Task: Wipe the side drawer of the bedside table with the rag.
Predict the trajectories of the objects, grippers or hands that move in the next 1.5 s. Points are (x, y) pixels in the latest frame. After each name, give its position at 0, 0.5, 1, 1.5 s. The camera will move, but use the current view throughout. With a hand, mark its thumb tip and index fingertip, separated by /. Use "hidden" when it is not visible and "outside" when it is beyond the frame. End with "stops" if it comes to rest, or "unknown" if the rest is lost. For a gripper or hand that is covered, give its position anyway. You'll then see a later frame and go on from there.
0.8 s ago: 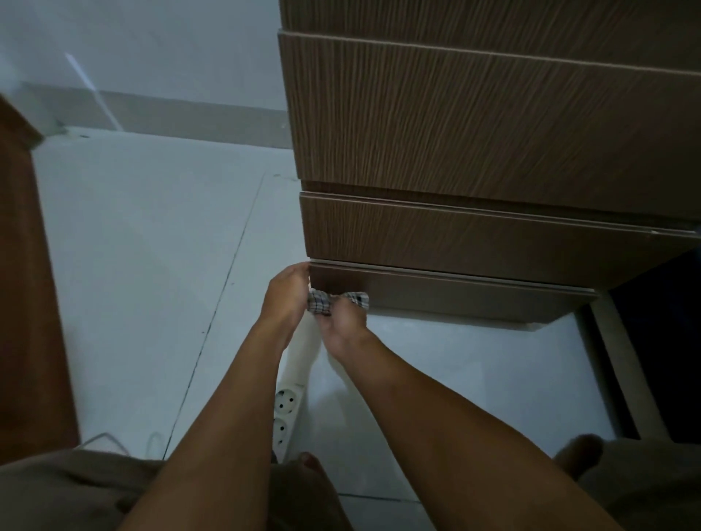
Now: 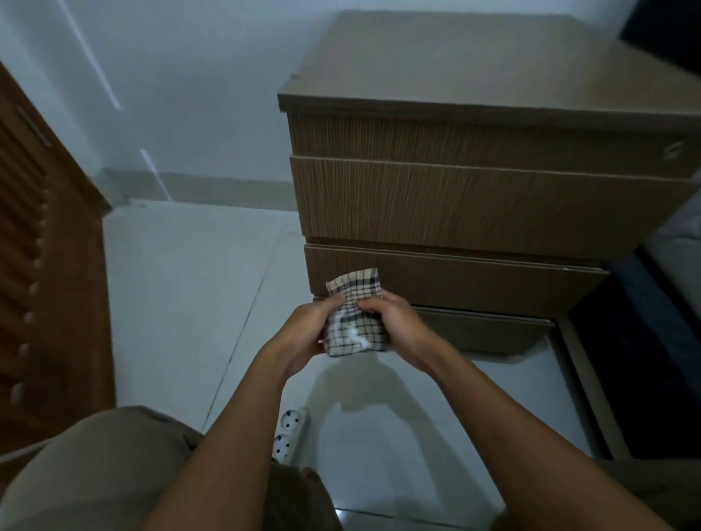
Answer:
checkered rag: (355, 313) (383, 254) (401, 96) (375, 11)
left hand: (344, 296)/(354, 305) (382, 249)/(371, 223) (364, 74)/(348, 25) (347, 9)/outside
right hand: (359, 306)/(346, 296) (404, 236)/(387, 210) (413, 118)/(428, 50) (374, 10)/outside

